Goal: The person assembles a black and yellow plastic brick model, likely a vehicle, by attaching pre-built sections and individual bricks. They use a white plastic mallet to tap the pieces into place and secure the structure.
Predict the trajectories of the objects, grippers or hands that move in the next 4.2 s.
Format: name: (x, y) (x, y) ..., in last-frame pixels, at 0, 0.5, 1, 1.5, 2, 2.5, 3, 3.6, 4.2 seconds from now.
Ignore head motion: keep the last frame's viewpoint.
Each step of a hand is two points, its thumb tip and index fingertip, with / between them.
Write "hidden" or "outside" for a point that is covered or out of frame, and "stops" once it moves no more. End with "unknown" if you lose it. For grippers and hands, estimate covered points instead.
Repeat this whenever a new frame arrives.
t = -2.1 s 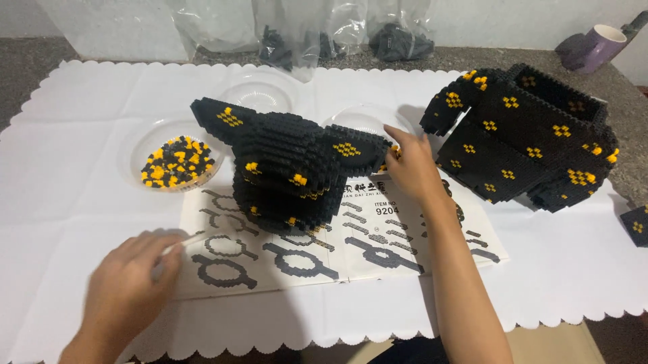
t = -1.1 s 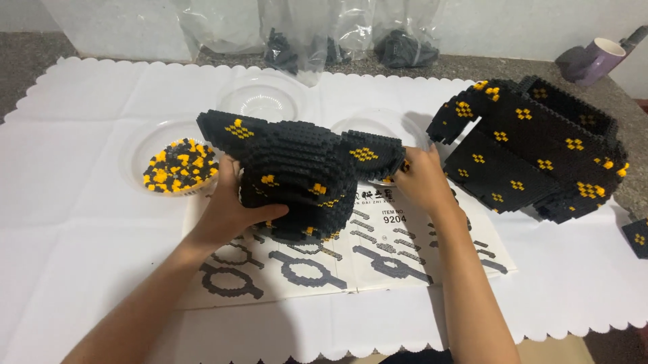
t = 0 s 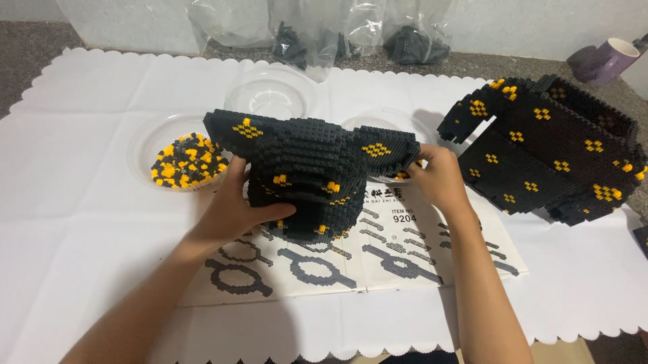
black and yellow brick head with ears: (307, 178) (307, 180) (302, 189) (301, 200) (299, 204) (301, 205) (303, 205) (302, 204) (307, 206)
small black brick: hidden (410, 134) (415, 135) (422, 133) (420, 133) (423, 130) (431, 129) (429, 127) (437, 143)
left hand: (291, 213)/(262, 139) (290, 218)/(264, 149) (288, 223)/(265, 143) (288, 251)/(274, 154) (288, 249)/(276, 157) (289, 250)/(275, 156) (290, 250)/(275, 158) (288, 249)/(274, 157) (285, 244)/(272, 162)
right hand: (403, 164)/(396, 153) (418, 146)/(412, 131) (416, 145)/(417, 127) (419, 139)/(423, 131) (421, 135)/(420, 131) (428, 130)/(422, 124) (438, 128)/(427, 121) (432, 128)/(428, 119) (437, 152)/(444, 139)

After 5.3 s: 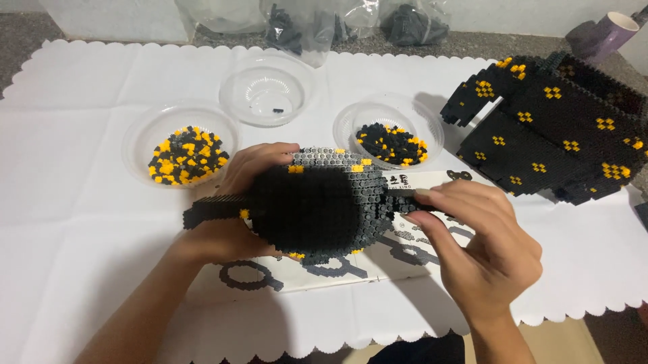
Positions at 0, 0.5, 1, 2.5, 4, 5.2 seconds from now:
black and yellow brick head with ears: (317, 205) (314, 213) (332, 211) (329, 218) (324, 229) (312, 230)
small black brick: (411, 203) (399, 215) (423, 232) hidden hidden hidden
left hand: (301, 243)/(289, 161) (170, 224)/(172, 103) (423, 264)/(435, 247) (411, 296)/(412, 273) (380, 279)/(419, 273) (204, 276)/(200, 247)
right hand: (411, 211)/(431, 200) (404, 227)/(432, 201) (423, 238)/(451, 199) (411, 263)/(421, 238) (395, 269)/(397, 234) (388, 270)/(393, 244)

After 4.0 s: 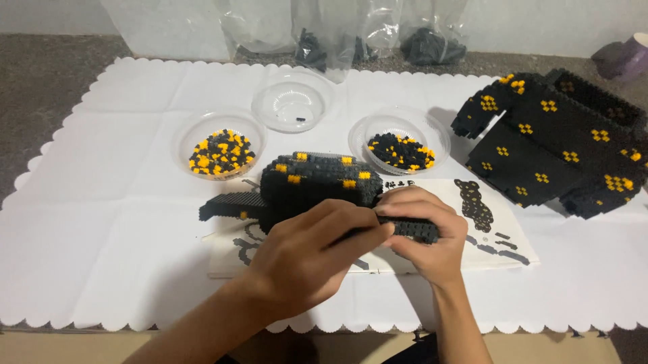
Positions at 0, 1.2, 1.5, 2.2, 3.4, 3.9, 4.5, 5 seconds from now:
white plastic mallet: (224, 233) (230, 233) (204, 249) (310, 243) (272, 270) (270, 271) (330, 276) (358, 262)
left hand: (357, 231)/(386, 227) (227, 250)/(226, 225) (177, 283)/(181, 291) (253, 283)/(259, 263) (227, 312)/(236, 290) (223, 311)/(235, 287) (272, 305)/(284, 287) (302, 289)/(320, 278)
right hand: (379, 239)/(384, 211) (375, 242)/(381, 221) (374, 243)/(380, 220) (378, 241)/(386, 219) (385, 239)/(393, 213) (386, 235)/(394, 212) (384, 232)/(387, 213) (387, 219)/(379, 215)

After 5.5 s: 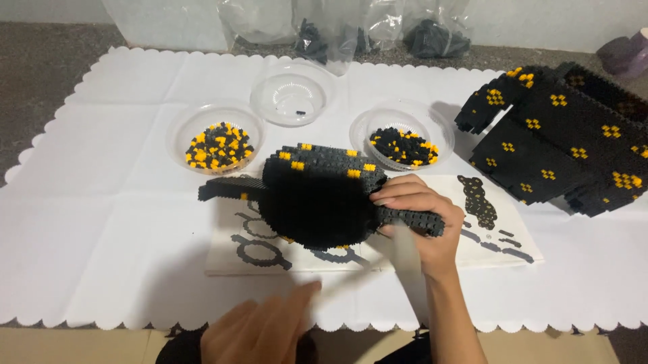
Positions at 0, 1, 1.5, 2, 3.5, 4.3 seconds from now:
white plastic mallet: (359, 273) (346, 277) (349, 265) (380, 338) (349, 250) (146, 159)
left hand: (280, 304)/(312, 284) (281, 313)/(304, 282) (301, 312)/(305, 282) (311, 331)/(305, 305) (290, 280)/(317, 263) (138, 209)/(155, 198)
right hand: (377, 228)/(386, 207) (386, 219)/(385, 211) (398, 228)/(385, 212) (379, 234)/(383, 214) (394, 220)/(385, 205) (379, 218)/(384, 197)

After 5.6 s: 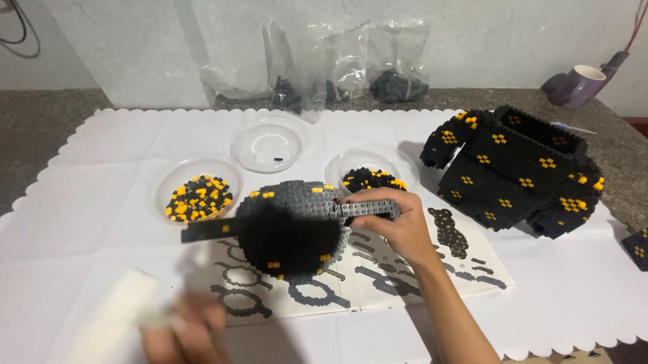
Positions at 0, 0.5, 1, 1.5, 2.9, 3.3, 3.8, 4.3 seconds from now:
black and yellow brick head with ears: (293, 229) (290, 234) (290, 235) (292, 239) (294, 245) (294, 245) (294, 241) (302, 223)
white plastic mallet: (127, 313) (317, 280) (285, 229) (242, 191) (330, 255) (338, 262) (131, 253) hidden
left hand: (200, 298)/(189, 311) (288, 318)/(288, 311) (259, 270)/(257, 262) (236, 210)/(232, 215) (306, 297)/(301, 285) (312, 302)/(304, 295) (123, 283)/(138, 278) (236, 234)/(201, 176)
right hand: (348, 222)/(350, 202) (348, 236)/(348, 218) (349, 235)/(349, 217) (348, 235)/(349, 214) (353, 233)/(351, 216) (354, 234)/(350, 218) (358, 219)/(358, 204) (374, 188)/(371, 172)

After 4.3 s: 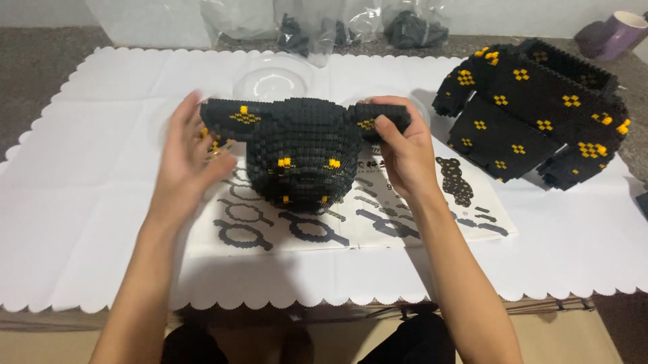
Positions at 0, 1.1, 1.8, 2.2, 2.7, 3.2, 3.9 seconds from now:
black and yellow brick head with ears: (302, 155) (285, 153) (283, 152) (280, 152) (281, 147) (283, 152) (279, 148)
left hand: (233, 157)/(197, 96) (227, 103)/(232, 92) stops
right hand: (378, 117)/(377, 103) (405, 113)/(403, 102) (391, 123)/(391, 118) (390, 127)/(390, 122) (385, 131)/(384, 124) (381, 141)/(379, 127) (395, 126)/(394, 106)

